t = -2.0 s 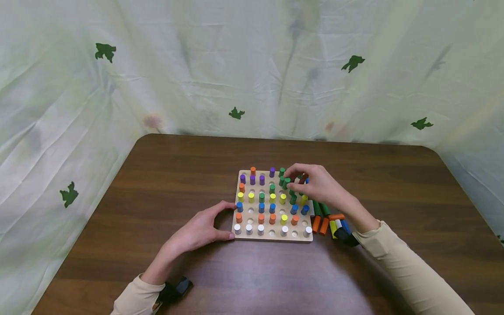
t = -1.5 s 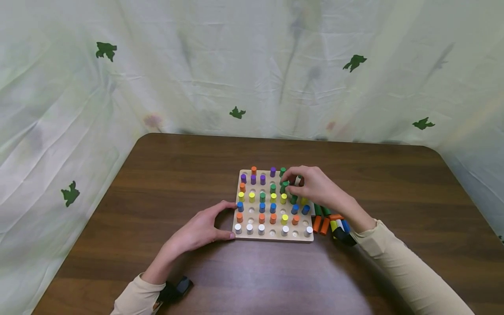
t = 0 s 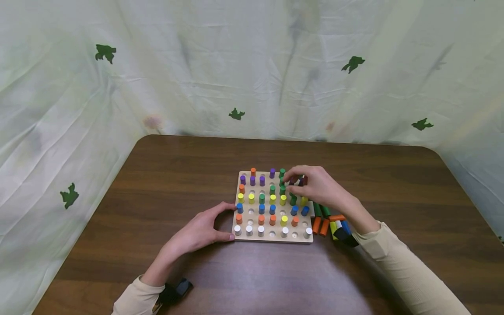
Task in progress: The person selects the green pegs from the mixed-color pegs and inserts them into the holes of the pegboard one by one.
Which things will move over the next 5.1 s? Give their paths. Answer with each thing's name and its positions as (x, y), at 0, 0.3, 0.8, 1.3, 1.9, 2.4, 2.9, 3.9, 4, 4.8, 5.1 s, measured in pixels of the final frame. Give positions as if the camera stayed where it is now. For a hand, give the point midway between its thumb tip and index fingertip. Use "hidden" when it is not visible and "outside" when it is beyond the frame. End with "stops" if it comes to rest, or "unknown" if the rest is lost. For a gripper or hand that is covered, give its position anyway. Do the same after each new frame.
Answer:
green peg: (339, 206) (339, 206) (339, 206) (339, 206) (335, 201) (333, 200) (329, 196) (320, 192) (320, 192) (312, 193) (307, 195)
right hand: (279, 187) (285, 184) (305, 184) (320, 191) (325, 198) (324, 199) (320, 195) (311, 193) (311, 193) (303, 194) (298, 196)

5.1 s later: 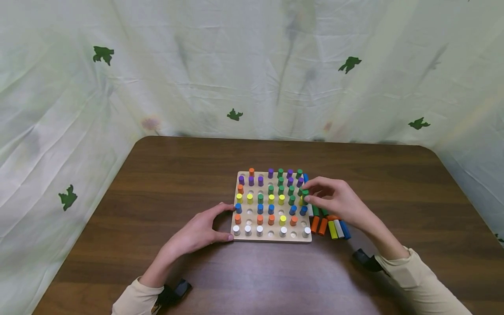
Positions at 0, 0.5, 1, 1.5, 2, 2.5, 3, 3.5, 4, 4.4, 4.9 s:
green peg: (305, 195) (294, 203) (287, 205) (284, 207) stops
right hand: (296, 196) (286, 205) (280, 208) (276, 209) (275, 211) (277, 209) (279, 206) (292, 200) (310, 200) (315, 202) (312, 203)

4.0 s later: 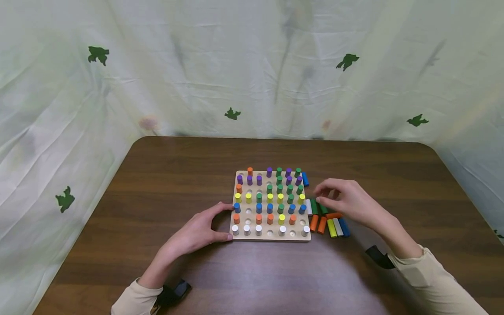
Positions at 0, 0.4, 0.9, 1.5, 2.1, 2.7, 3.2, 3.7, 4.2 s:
green peg: (323, 208) (323, 208) (321, 204) (320, 203) (319, 198) (317, 204) (311, 214) (307, 219) (305, 220)
right hand: (309, 199) (313, 201) (311, 202) (311, 202) (311, 197) (309, 205) (303, 215) (300, 220) (297, 220)

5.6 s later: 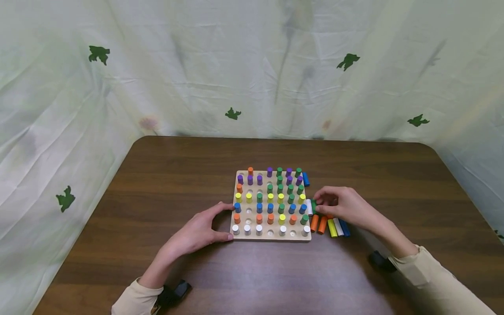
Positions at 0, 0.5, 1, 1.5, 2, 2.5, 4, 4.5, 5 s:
green peg: (314, 207) (314, 205) (315, 202) (315, 203) (316, 200) (316, 205) (300, 226) (297, 228) (295, 230)
right hand: (307, 206) (306, 203) (307, 201) (308, 202) (308, 201) (309, 207) (294, 226) (289, 229) (288, 231)

